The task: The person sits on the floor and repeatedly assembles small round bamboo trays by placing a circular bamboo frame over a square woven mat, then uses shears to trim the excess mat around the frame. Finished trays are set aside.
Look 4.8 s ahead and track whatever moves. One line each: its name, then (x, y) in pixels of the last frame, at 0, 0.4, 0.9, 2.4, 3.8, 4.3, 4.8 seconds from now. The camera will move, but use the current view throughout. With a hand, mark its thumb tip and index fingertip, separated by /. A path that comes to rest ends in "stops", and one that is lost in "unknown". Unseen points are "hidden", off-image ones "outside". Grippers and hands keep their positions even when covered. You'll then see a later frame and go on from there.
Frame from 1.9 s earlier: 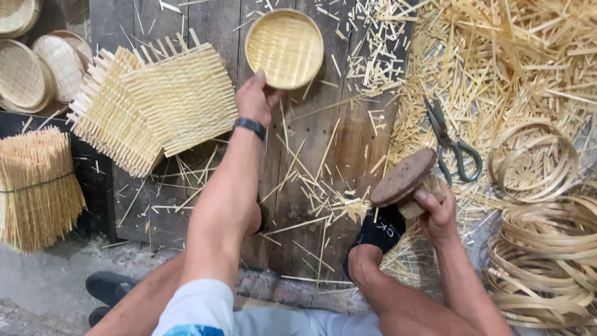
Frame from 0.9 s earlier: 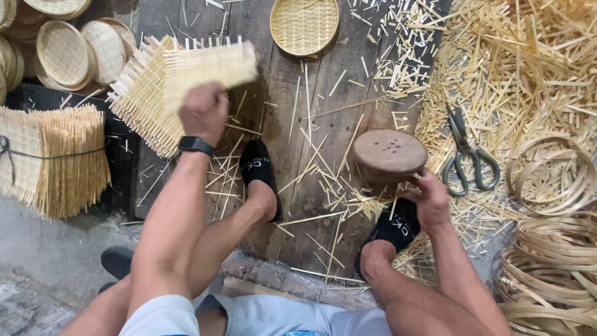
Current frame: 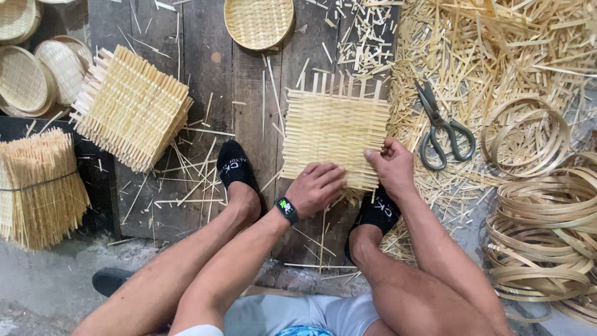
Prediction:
circular bamboo frame: hidden hidden hidden (369, 253) (337, 137) stops
left hand: (338, 190)/(341, 174) (303, 142)/(296, 132) (292, 133)/(276, 120) (343, 137)/(351, 188) (302, 123)/(300, 120) (303, 133)/(298, 126) (303, 135)/(299, 129)
right hand: (368, 152)/(374, 144) (369, 151)/(374, 142) (482, 145)/(498, 145) (366, 201)/(364, 195) (376, 137)/(379, 131) stops

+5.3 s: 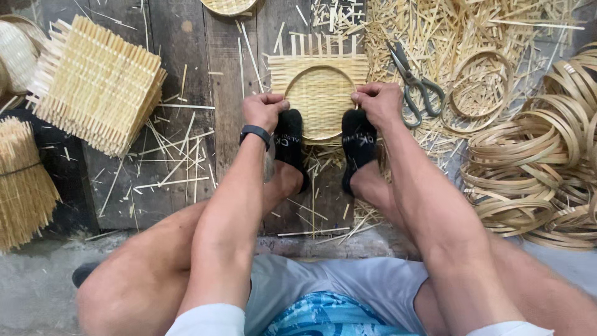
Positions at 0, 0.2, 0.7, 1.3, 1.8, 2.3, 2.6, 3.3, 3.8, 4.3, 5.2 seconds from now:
round wooden mold with block handle: hidden hidden hidden hidden (329, 80) (323, 103) (327, 96) (331, 97) (337, 105) (332, 98) (329, 94)
square woven bamboo mat: (318, 95) (318, 95) (336, 76) (321, 97) (354, 91) (348, 83) (359, 87) (350, 103) (350, 120) (350, 112) (323, 88)
metal shears: (411, 80) (411, 80) (411, 80) (411, 80) (411, 80) (409, 87) (411, 110) (371, 95) (368, 95) (373, 97) (379, 97)
left hand: (287, 103)/(282, 97) (287, 99)/(282, 95) (318, 65)/(318, 66) (316, 61)/(311, 72) (324, 116)/(328, 111) (342, 123)/(304, 79) (337, 124)/(325, 65) (340, 118)/(320, 71) (335, 129)/(341, 79) (344, 116)/(328, 74) (342, 118)/(323, 71)
right hand: (354, 96)/(359, 90) (348, 99)/(352, 87) (303, 132)/(305, 99) (327, 64)/(330, 85) (448, 92)/(462, 103) (410, 118)/(422, 106) (393, 129)/(405, 127) (386, 108)/(402, 100) (383, 108)/(397, 100) (383, 107)/(397, 104) (392, 105)/(403, 106)

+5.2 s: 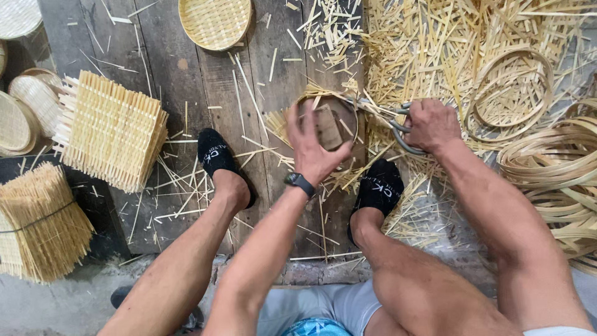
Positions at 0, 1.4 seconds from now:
square woven bamboo mat: (312, 131) (347, 144)
left hand: (343, 147)/(317, 103) (350, 140)/(334, 101)
right hand: (403, 122)/(416, 121) (406, 114)/(409, 111)

